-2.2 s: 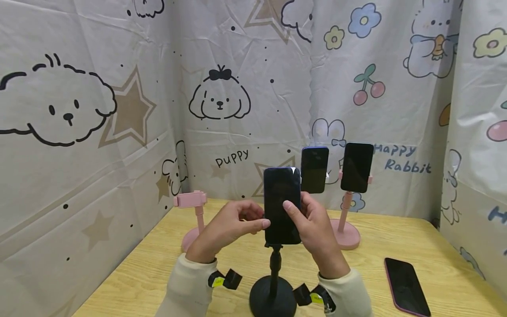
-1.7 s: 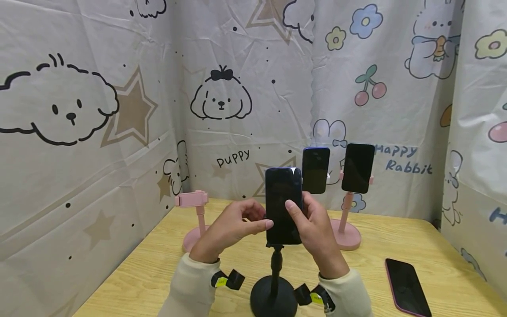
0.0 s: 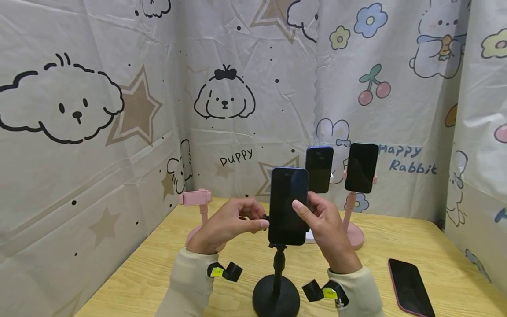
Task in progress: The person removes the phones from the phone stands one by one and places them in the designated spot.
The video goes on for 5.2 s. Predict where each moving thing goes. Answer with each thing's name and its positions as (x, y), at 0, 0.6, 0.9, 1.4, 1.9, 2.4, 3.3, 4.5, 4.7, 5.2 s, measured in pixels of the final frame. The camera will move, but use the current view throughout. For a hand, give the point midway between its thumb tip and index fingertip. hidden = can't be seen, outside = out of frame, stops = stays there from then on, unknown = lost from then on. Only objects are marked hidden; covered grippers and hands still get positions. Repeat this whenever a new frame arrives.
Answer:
blue-edged smartphone: (288, 206) (289, 206) (289, 206) (289, 206) (289, 206) (290, 206) (287, 208) (294, 206) (300, 204) (305, 202)
black phone stand: (279, 268) (278, 268) (278, 268) (278, 269) (278, 268) (280, 268) (281, 268) (281, 266) (280, 264) (273, 253)
left hand: (260, 219) (260, 220) (260, 220) (260, 220) (260, 220) (262, 221) (263, 220) (267, 217) (266, 216) (259, 207)
right hand: (286, 197) (287, 199) (287, 197) (287, 197) (288, 197) (290, 198) (292, 200) (298, 198) (303, 197) (309, 195)

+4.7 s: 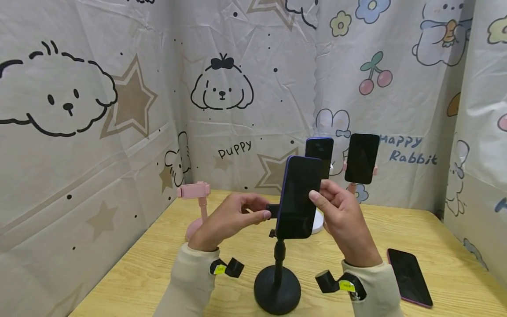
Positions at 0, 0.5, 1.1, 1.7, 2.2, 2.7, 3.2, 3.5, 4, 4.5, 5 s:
blue-edged smartphone: (299, 197) (304, 195) (305, 196) (307, 197) (308, 196) (309, 196) (316, 198) (332, 201) (361, 213) (362, 240) (366, 257)
black phone stand: (280, 257) (272, 246) (260, 235) (251, 228) (249, 226) (245, 223) (241, 220) stops
left hand: (265, 209) (258, 201) (245, 191) (236, 186) (233, 184) (229, 181) (225, 180) stops
right hand: (303, 190) (308, 188) (308, 188) (309, 188) (311, 188) (313, 188) (319, 188) (334, 190) (360, 203) (359, 228) (363, 245)

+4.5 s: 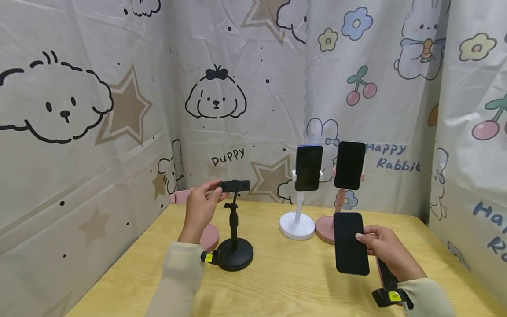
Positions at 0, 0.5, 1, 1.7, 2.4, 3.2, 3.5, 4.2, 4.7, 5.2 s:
blue-edged smartphone: (351, 243) (356, 260) (356, 270) (359, 275) (359, 275) (369, 275) (370, 277) (378, 279) (380, 278) (383, 278)
pink-edged smartphone: (388, 277) (388, 277) (388, 277) (388, 277) (388, 277) (393, 274) (395, 276) (405, 280) (409, 281) (409, 279)
right hand: (348, 232) (353, 249) (353, 257) (353, 263) (346, 266) (348, 267) (351, 268) (359, 274) (360, 274) (345, 250)

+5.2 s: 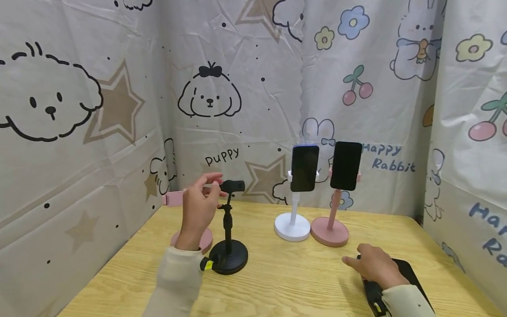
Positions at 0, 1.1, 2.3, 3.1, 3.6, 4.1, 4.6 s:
left hand: (217, 178) (270, 183) (280, 177) (283, 179) (283, 179) (281, 177) (279, 178)
right hand: (342, 253) (316, 195) (307, 185) stops

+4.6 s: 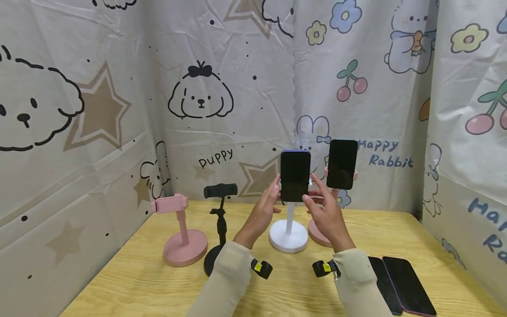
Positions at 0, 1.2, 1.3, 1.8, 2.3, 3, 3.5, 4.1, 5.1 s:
blue-edged smartphone: (295, 176) (292, 187) (292, 188) (292, 194) (293, 201) (292, 207) stops
white phone stand: (290, 217) (287, 225) (286, 228) (285, 239) (285, 248) (284, 253) stops
left hand: (272, 179) (274, 192) (273, 192) (273, 196) (276, 198) (276, 205) (273, 215) (269, 220) (269, 218)
right hand: (300, 184) (294, 193) (293, 194) (293, 201) (294, 211) (291, 213) (294, 214) (293, 203) (291, 201)

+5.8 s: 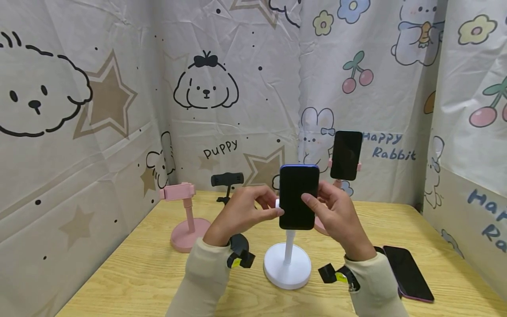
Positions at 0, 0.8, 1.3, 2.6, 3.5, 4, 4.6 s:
blue-edged smartphone: (299, 197) (298, 199) (299, 199) (299, 204) (295, 203) (311, 194) (327, 190)
right hand: (296, 190) (296, 193) (297, 192) (296, 194) (294, 194) (309, 186) (325, 181)

